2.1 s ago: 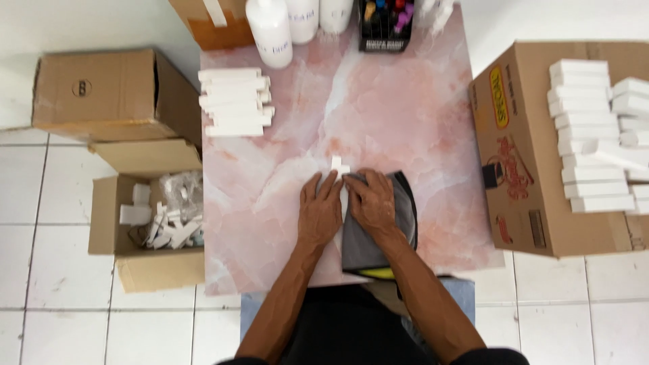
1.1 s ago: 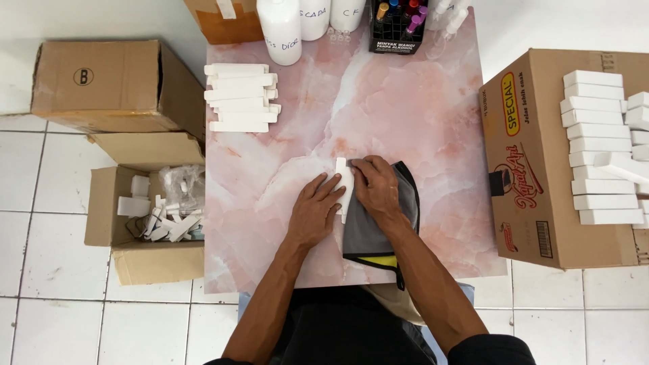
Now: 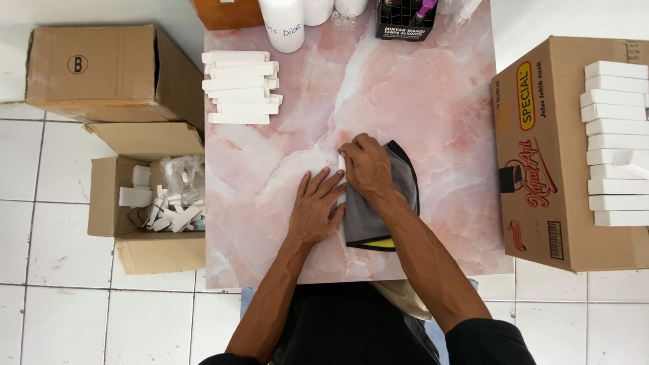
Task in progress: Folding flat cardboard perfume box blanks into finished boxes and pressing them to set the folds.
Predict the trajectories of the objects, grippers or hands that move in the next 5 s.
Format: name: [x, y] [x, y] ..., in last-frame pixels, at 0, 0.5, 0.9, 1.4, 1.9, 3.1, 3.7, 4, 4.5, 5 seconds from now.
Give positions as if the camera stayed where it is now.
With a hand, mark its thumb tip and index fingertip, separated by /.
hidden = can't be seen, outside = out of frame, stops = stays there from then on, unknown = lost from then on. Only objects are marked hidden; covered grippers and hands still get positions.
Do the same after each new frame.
grey and yellow cloth with black trim: [380, 201] [392, 215] [397, 218] [391, 213] [396, 218] [407, 242] [405, 246] [394, 239] [391, 226] [388, 213]
right hand: [346, 151]/[343, 153] [361, 165]/[357, 168] [356, 172]/[354, 175] [355, 166]/[351, 165] [353, 175]/[349, 178] [350, 212]/[350, 216] [353, 219]/[350, 224] [356, 199]/[352, 198] [350, 182]/[346, 184] [344, 170]/[341, 172]

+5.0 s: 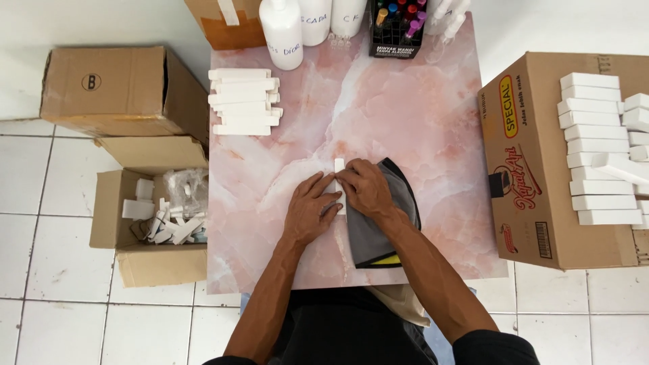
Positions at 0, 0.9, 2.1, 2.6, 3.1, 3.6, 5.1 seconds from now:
flat white cardboard box blank: [340, 188] [355, 187] [345, 186] [345, 184] stops
grey and yellow cloth with black trim: [382, 216] [394, 233] [389, 220] [385, 209] [383, 204] [387, 201] [397, 200]
left hand: [340, 205]/[340, 196] [344, 193]/[344, 180] [341, 198]/[344, 188] [342, 196]/[345, 187] [342, 197]/[347, 182] [342, 197]/[347, 181] [346, 195]/[349, 174]
right hand: [340, 176]/[337, 178] [399, 170]/[397, 164] [362, 176]/[358, 172] [356, 159]/[352, 164] [353, 156]/[351, 162] [358, 156]/[353, 161] [358, 167]/[354, 169]

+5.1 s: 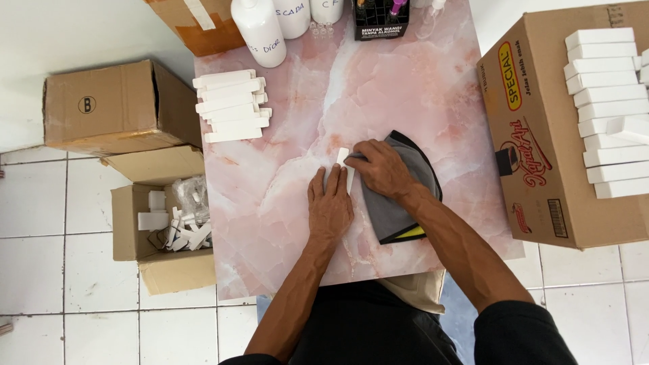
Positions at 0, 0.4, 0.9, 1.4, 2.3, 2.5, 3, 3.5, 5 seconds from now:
grey and yellow cloth with black trim: [398, 191] [397, 191] [395, 190] [392, 192] [386, 192] [387, 192] [399, 197] [399, 200] [391, 210]
left hand: [344, 190]/[346, 168] [344, 191]/[345, 170] [345, 191]/[345, 169] [345, 191]/[345, 169] [344, 190]/[344, 170] [344, 191]/[345, 171] [345, 191]/[346, 174] [344, 192]/[346, 175] [340, 205]/[343, 190]
right hand: [353, 161]/[350, 163] [359, 151]/[354, 155] [355, 148]/[354, 154] [345, 156]/[345, 159] [356, 140]/[350, 142] [349, 149]/[346, 155] [360, 161]/[355, 164] stops

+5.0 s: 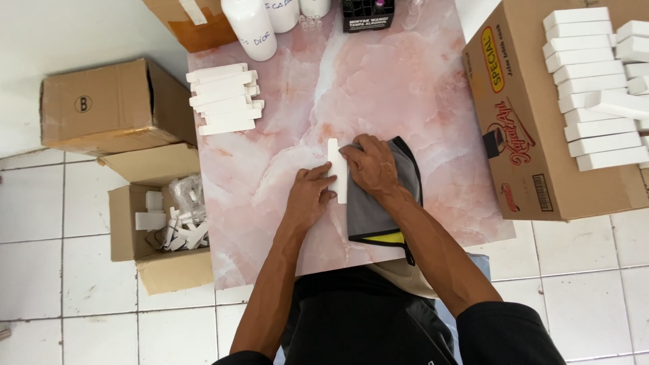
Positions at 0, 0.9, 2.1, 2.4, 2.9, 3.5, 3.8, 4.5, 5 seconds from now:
grey and yellow cloth with black trim: [382, 195] [390, 223] [364, 203] [365, 202] [373, 215] [362, 196] [369, 200] [383, 217] [389, 229]
left hand: [333, 193]/[336, 179] [334, 192]/[335, 179] [332, 189]/[338, 179] [331, 193]/[337, 184] [333, 193]/[336, 185] [328, 189]/[330, 178] [332, 191]/[314, 153] [323, 193]/[327, 155] [333, 185]/[327, 154]
right hand: [346, 149]/[344, 153] [345, 192]/[343, 193] [337, 149]/[336, 154] [337, 150]/[335, 152] [336, 171]/[332, 173] [332, 148]/[328, 148] [334, 159]/[327, 160] [337, 187]/[333, 192] [335, 209]/[335, 215]

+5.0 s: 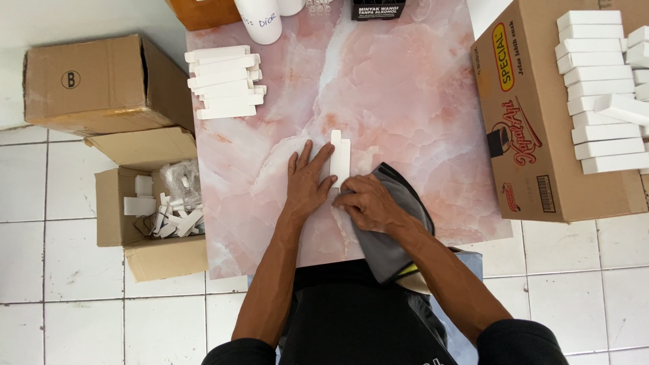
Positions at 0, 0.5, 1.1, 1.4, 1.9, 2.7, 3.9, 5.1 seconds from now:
grey and yellow cloth with black trim: [391, 223] [379, 214] [368, 199] [380, 212] [379, 215] [373, 195] [376, 204] [382, 199]
right hand: [337, 201]/[337, 207] [343, 171]/[337, 173] [345, 145]/[339, 148] [346, 167]/[340, 169] [344, 169]/[339, 173] [347, 142]/[341, 144] [350, 154]/[346, 157] [343, 157]/[340, 158]

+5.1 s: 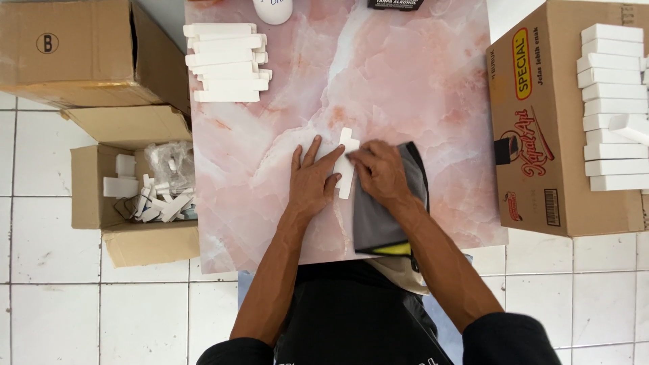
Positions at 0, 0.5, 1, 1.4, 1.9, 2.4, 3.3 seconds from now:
grey and yellow cloth with black trim: [389, 202] [392, 227] [376, 213] [371, 196] [373, 193] [366, 188] [373, 215]
right hand: [352, 156]/[349, 156] [346, 192]/[343, 195] [349, 161]/[347, 161] [349, 139]/[346, 139] [349, 137]/[344, 139] [361, 122]/[355, 120] [345, 171]/[337, 168]

